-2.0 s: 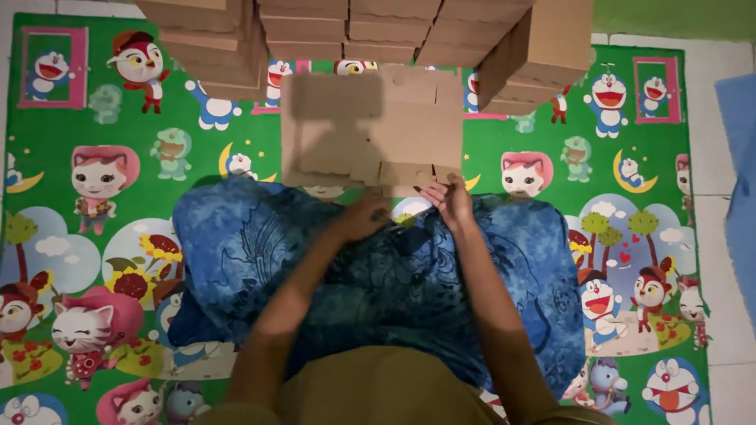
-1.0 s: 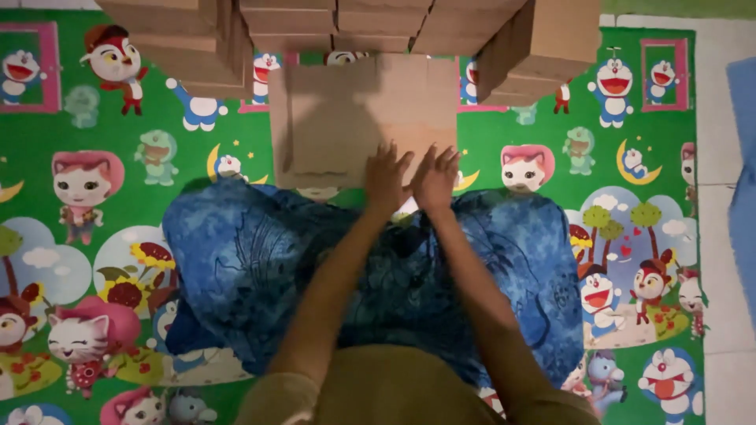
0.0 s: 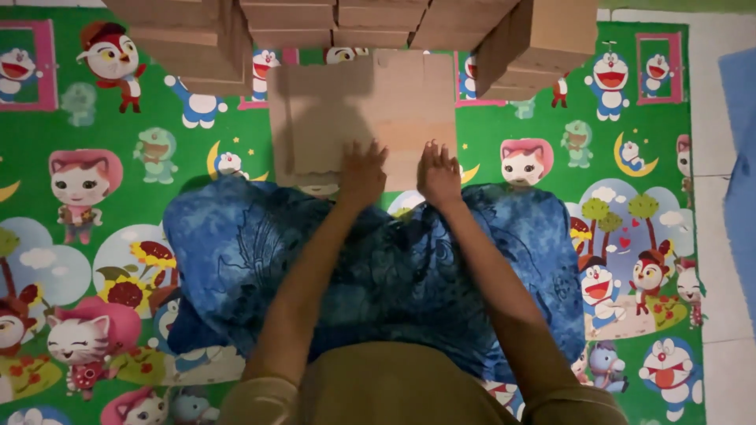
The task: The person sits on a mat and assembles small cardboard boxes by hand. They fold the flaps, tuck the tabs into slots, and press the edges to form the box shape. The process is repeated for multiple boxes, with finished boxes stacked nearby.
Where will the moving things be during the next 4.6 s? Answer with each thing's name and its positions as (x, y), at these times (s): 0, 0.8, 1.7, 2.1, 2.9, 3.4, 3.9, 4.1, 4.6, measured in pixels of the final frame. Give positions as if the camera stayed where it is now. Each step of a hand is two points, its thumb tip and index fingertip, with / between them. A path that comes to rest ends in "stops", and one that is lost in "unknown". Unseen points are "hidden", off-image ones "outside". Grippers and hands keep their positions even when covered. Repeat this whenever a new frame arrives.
left hand: (383, 173)/(390, 149) (360, 174)/(371, 150) (353, 152)/(368, 131) (337, 157)/(360, 132) (345, 151)/(354, 128) (290, 179)/(314, 150) (291, 151)/(296, 149) (305, 150)/(304, 144) (307, 156)/(303, 133)
right hand: (418, 167)/(427, 143) (408, 168)/(391, 149) (394, 181)/(380, 143) (395, 181)/(379, 143) (357, 180)/(354, 150) (364, 169)/(352, 150) (364, 172)/(359, 148) (353, 177)/(358, 149) (324, 168)/(323, 156)

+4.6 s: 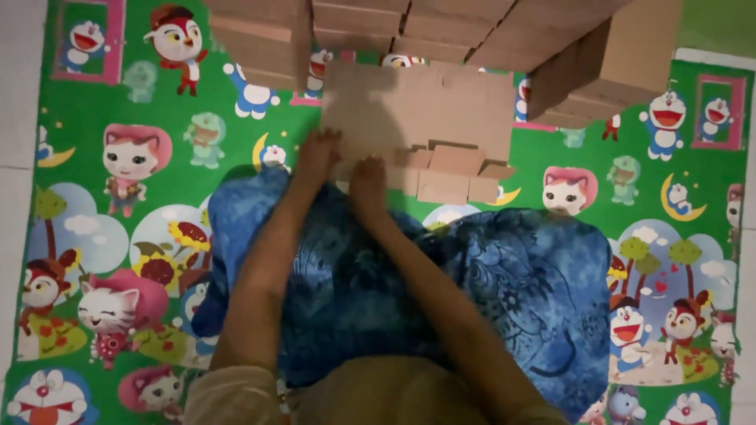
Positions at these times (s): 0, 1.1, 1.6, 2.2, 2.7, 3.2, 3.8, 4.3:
left hand: (340, 154)/(340, 130) (396, 111)/(406, 99) (468, 105)/(459, 109) (454, 146)/(460, 135) (450, 160)/(447, 143) (436, 155)/(455, 135) (412, 139)/(414, 92) (413, 156)/(410, 121)
right hand: (357, 170)/(358, 157) (429, 182)/(421, 161) (494, 144)/(498, 115) (504, 156)/(506, 133) (477, 149)/(487, 128) (461, 147)/(466, 122) (459, 170)/(444, 121) (440, 168)/(442, 113)

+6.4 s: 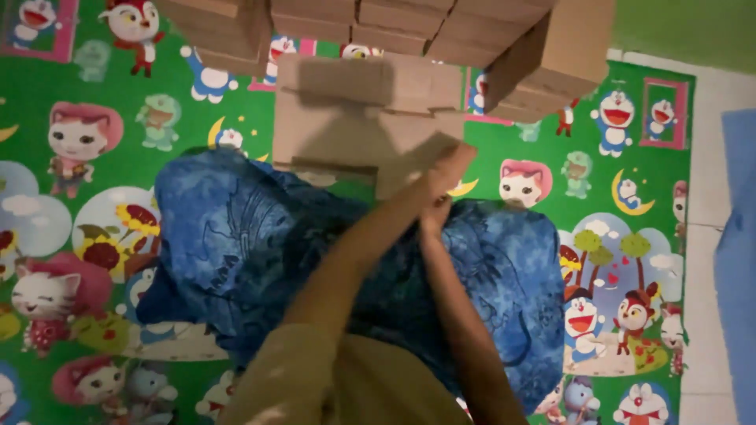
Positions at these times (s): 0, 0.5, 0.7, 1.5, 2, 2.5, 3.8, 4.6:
brown cardboard box blank: (372, 139) (388, 138) (376, 144) (357, 230) (354, 243) (204, 228) hidden hidden
brown cardboard box blank: hidden hidden (430, 194) (430, 194) (430, 194) (413, 152) (406, 153) (389, 151)
left hand: (477, 167)/(467, 161) (414, 185)/(412, 175) (409, 209)/(397, 201) (393, 299)/(385, 291) (396, 327)/(373, 292) (167, 321)/(136, 300) (398, 248)/(399, 226) (402, 232)/(395, 225)
right hand: (417, 190)/(434, 185) (447, 198)/(454, 197) (439, 213)/(453, 209) (412, 293)/(426, 297) (389, 317)/(389, 320) (406, 225)/(403, 194) (419, 222)/(423, 224) (403, 216)/(406, 211)

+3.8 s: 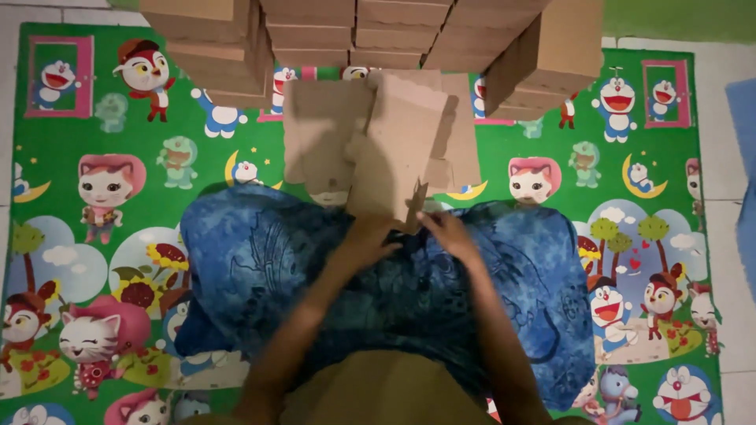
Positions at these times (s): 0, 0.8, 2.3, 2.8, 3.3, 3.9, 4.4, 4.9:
brown cardboard box blank: (396, 151) (379, 151) (366, 151) (372, 148) (381, 157) (383, 142) (381, 169) (380, 175)
left hand: (402, 247)/(400, 227) (403, 231)/(396, 225) (398, 216)/(393, 218) (409, 221)/(401, 210) (410, 219)/(413, 232) (438, 149)/(406, 126) (403, 183)/(402, 179) (418, 193)/(413, 189)
right hand: (420, 220)/(424, 223) (404, 217)/(406, 212) (412, 215)/(419, 203) (408, 220)/(411, 210) (407, 227)/(415, 223) (413, 214)/(413, 209) (424, 194)/(423, 196) (414, 193)/(417, 195)

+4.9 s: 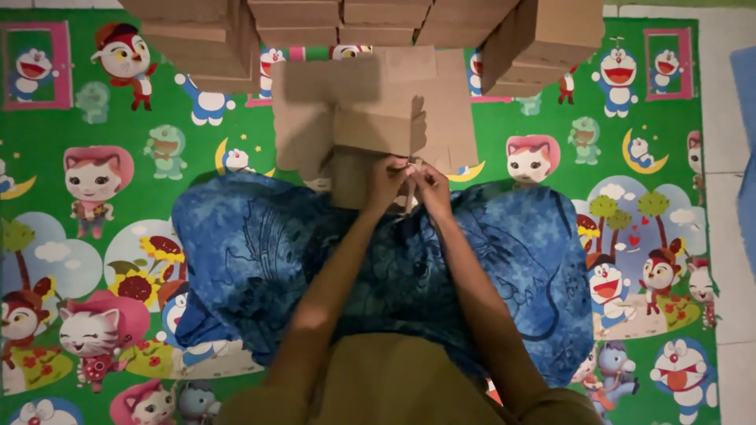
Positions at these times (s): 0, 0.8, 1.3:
left hand: (414, 169)/(409, 165) (405, 208)/(398, 207) (424, 203)/(420, 207)
right hand: (410, 169)/(413, 171) (407, 175)/(410, 180) (423, 158)/(421, 154)

